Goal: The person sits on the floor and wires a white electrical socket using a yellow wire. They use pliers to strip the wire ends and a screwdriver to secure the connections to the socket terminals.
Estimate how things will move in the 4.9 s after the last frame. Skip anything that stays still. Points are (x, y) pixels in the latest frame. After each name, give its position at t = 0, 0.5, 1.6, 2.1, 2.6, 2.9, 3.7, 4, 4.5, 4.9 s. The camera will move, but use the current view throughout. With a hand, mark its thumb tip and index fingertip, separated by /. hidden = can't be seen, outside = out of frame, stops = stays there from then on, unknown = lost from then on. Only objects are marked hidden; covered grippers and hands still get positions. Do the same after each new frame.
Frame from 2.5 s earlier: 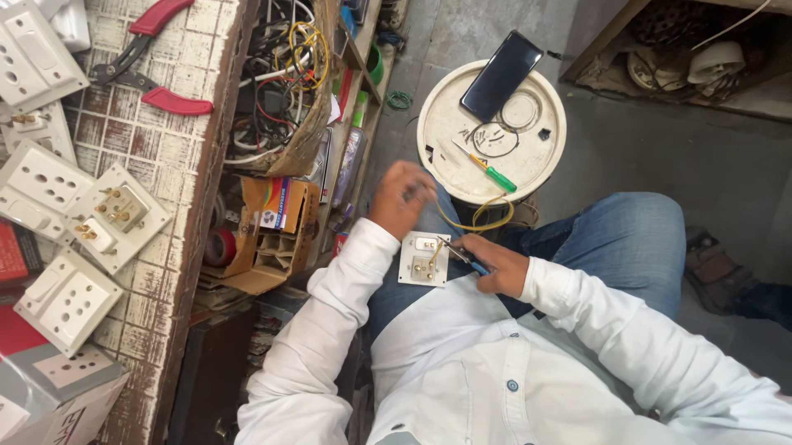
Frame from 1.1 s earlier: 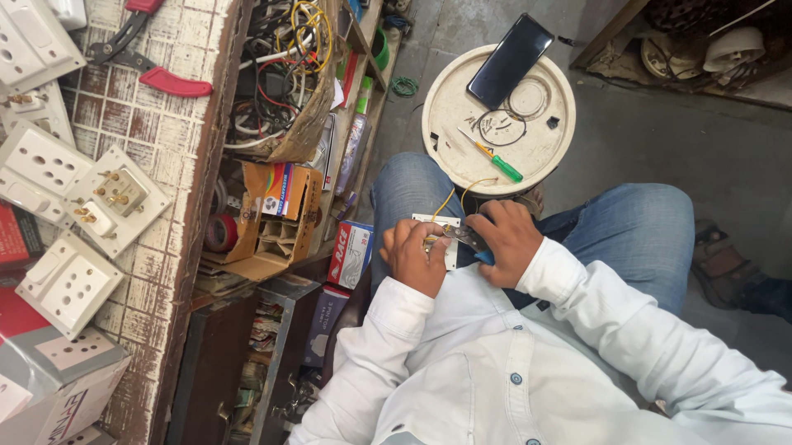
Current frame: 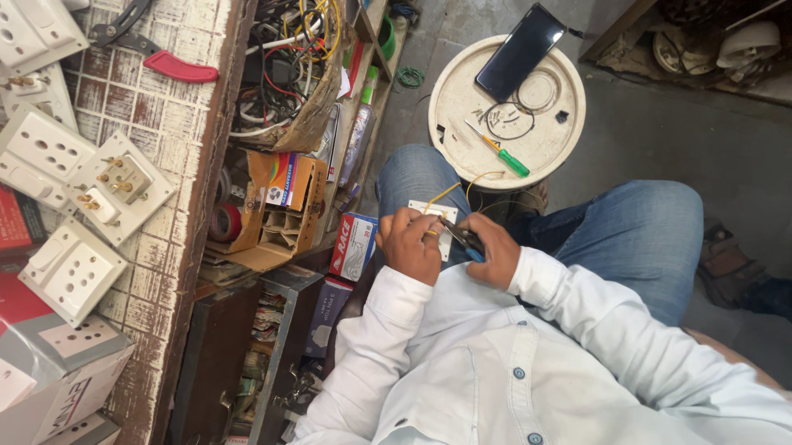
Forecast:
white switch socket plate: (432, 229) (429, 237) (434, 235) (417, 250) (405, 247) stops
yellow wire: (448, 190) (446, 197) (418, 208) (410, 241) (461, 193) stops
blue-handled wire stripper pliers: (463, 239) (524, 205) (512, 146) stops
left hand: (440, 232)/(439, 224) (432, 233)/(431, 231) (375, 200)/(369, 186) (401, 243)/(405, 233) (403, 232)/(399, 248) (397, 253)/(394, 240) (397, 246)/(397, 240) (396, 227)/(394, 245) (389, 243)/(393, 235) (400, 245)/(394, 236)
right hand: (472, 267)/(461, 235) (511, 193)/(516, 171) (449, 220)/(442, 208) (418, 223)/(413, 212) (412, 251)/(408, 243) stops

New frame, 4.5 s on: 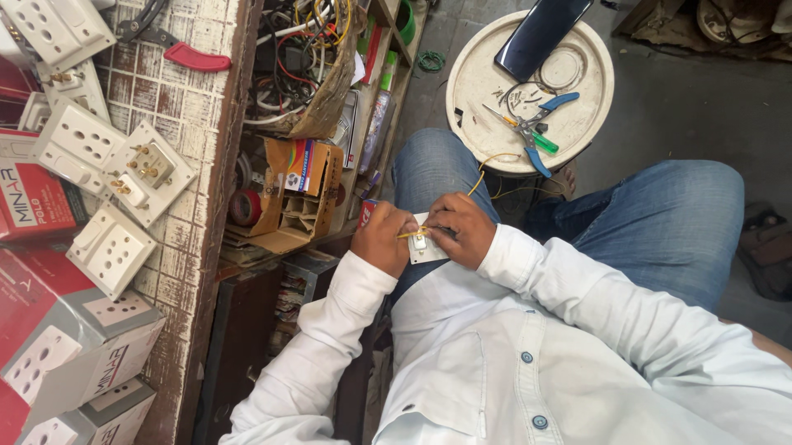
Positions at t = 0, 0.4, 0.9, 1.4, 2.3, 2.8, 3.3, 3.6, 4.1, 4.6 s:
white switch socket plate: (424, 240) (425, 240) (430, 248) (434, 253) (437, 242) (434, 230) stops
yellow wire: (478, 183) (477, 182) (477, 184) (480, 182) (455, 232) (443, 218) (447, 223) (447, 228) (442, 224) (434, 224)
left hand: (407, 229)/(412, 222) (418, 231)/(412, 222) (434, 228)/(423, 230) (428, 242)/(430, 232) (420, 231)/(435, 220) (430, 223)/(426, 207) (437, 228)/(436, 210) (443, 224)/(437, 218) (437, 221)/(432, 216) (439, 218)/(427, 217)
right hand: (430, 234)/(428, 228) (431, 234)/(428, 227) (436, 229)/(436, 222) (446, 233)/(436, 227) (442, 226)/(442, 218) (447, 219)/(449, 213) (448, 230)/(454, 223) (446, 227)/(452, 222) (448, 224)/(447, 215) (448, 220)/(450, 214)

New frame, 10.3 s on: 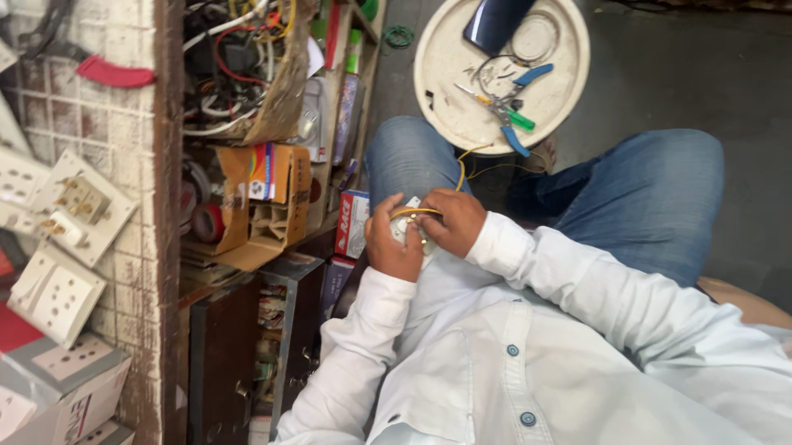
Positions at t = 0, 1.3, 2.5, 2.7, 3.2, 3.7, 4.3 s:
yellow wire: (424, 210) (452, 184) (450, 186) (452, 187) (452, 185) (451, 186) (456, 190)
green-handled screwdriver: (502, 111) (515, 101) (425, 174) (426, 174) (424, 176) (389, 201) (399, 196)
left hand: (410, 225)/(398, 196) (415, 208)/(407, 195) (415, 198)/(414, 187) (416, 198)/(415, 186) (415, 197)/(416, 185) (416, 196)/(417, 184) (417, 200)/(422, 186)
right hand: (422, 223)/(422, 215) (535, 110)/(533, 94) (454, 152)/(456, 137) (455, 152)/(457, 136) (453, 158)/(454, 143) (412, 205)/(407, 186) (428, 190)/(428, 178)

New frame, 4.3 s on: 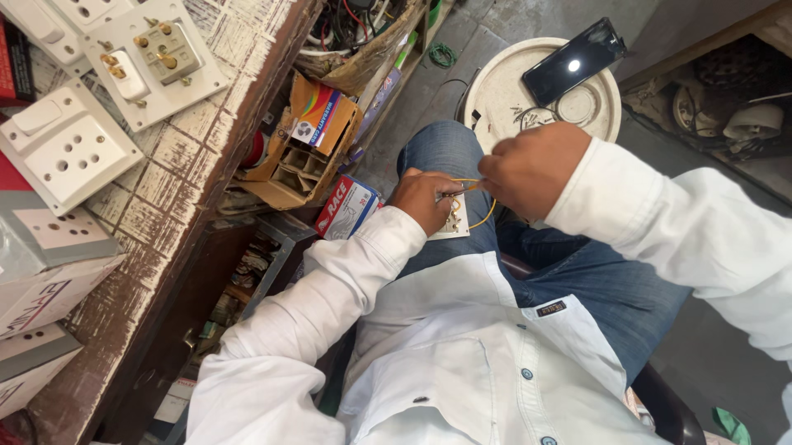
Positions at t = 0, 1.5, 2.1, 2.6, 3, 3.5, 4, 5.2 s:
white switch socket plate: (448, 214) (458, 221) (457, 223) (456, 226) (456, 229) (456, 231) (446, 216) (468, 222)
yellow wire: (491, 208) (496, 203) (496, 203) (497, 206) (496, 214) (495, 204) (494, 206) (472, 192)
green-handled screwdriver: (474, 188) (520, 189) (506, 187) (502, 195) (493, 198) (512, 200) (564, 160) (716, 178)
left hand: (450, 203)/(460, 192) (455, 207)/(467, 197) (454, 209)/(466, 198) (454, 211)/(467, 201) (454, 216)/(466, 204) (455, 216)/(467, 200) (430, 199)/(458, 164) (461, 142)/(485, 132)
right hand: (496, 194)/(499, 183) (526, 207)/(522, 184) (537, 197)/(519, 178) (522, 202)/(525, 186) (506, 206)/(517, 197) (509, 211)/(512, 204) (545, 177)/(558, 170) (465, 241)/(478, 219)

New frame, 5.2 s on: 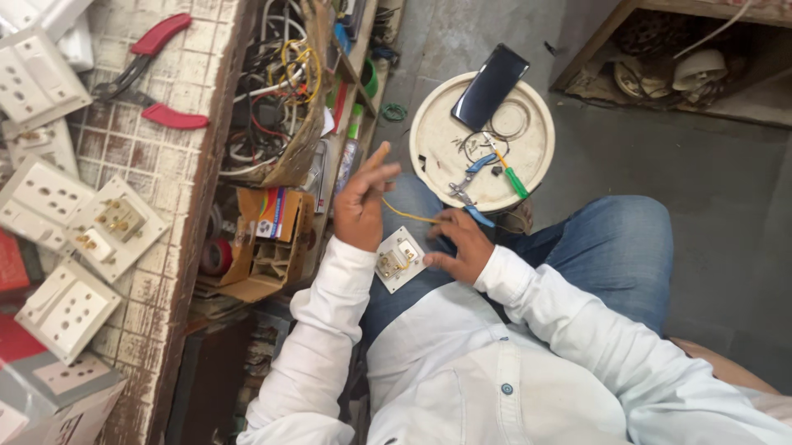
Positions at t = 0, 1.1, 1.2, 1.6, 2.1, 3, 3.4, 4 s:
yellow wire: (411, 216) (451, 211) (462, 211) (465, 169) (470, 226) (461, 209) (468, 217) (457, 215)
blue-handled wire stripper pliers: (470, 187) (504, 164) (501, 177) (486, 247) (495, 203) (485, 206) (483, 165) (496, 162)
left hand: (379, 182)/(392, 168) (436, 170)/(444, 170) (452, 170)/(456, 168) (462, 181)/(470, 182) (459, 205)/(468, 187) (479, 210)/(454, 219) (437, 191)/(437, 207) (449, 199)/(460, 192)
right hand: (428, 259)/(435, 235) (558, 183)/(539, 177) (554, 199)/(528, 186) (481, 283)/(469, 205) (504, 227)/(495, 180) (491, 233)/(479, 200) (482, 189)/(482, 156) (472, 205)/(456, 202)

